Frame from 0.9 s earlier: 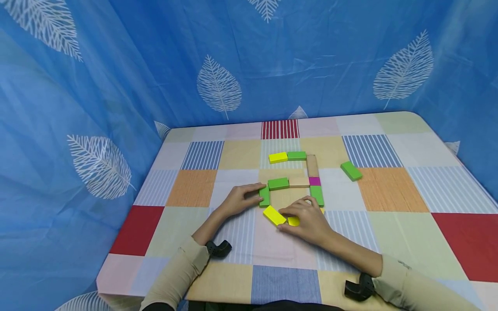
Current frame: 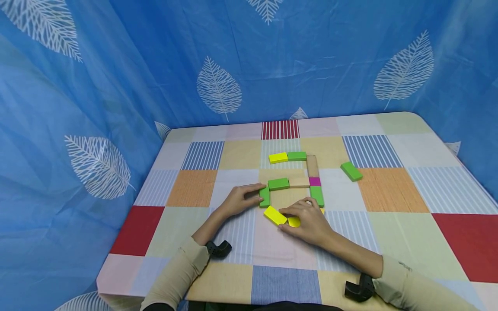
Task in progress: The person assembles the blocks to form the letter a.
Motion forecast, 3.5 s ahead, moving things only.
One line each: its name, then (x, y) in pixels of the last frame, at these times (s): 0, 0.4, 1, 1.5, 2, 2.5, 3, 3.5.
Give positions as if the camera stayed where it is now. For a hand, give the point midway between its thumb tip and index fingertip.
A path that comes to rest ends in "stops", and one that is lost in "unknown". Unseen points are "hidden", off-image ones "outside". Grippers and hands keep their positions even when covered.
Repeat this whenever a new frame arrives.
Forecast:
green rectangular block: (351, 171) (351, 171) (351, 171) (352, 171) (351, 173) (345, 199) (338, 212) (336, 210)
right hand: (281, 220) (284, 215) (337, 181) (356, 173) (357, 175) (351, 201) (343, 213) (341, 212)

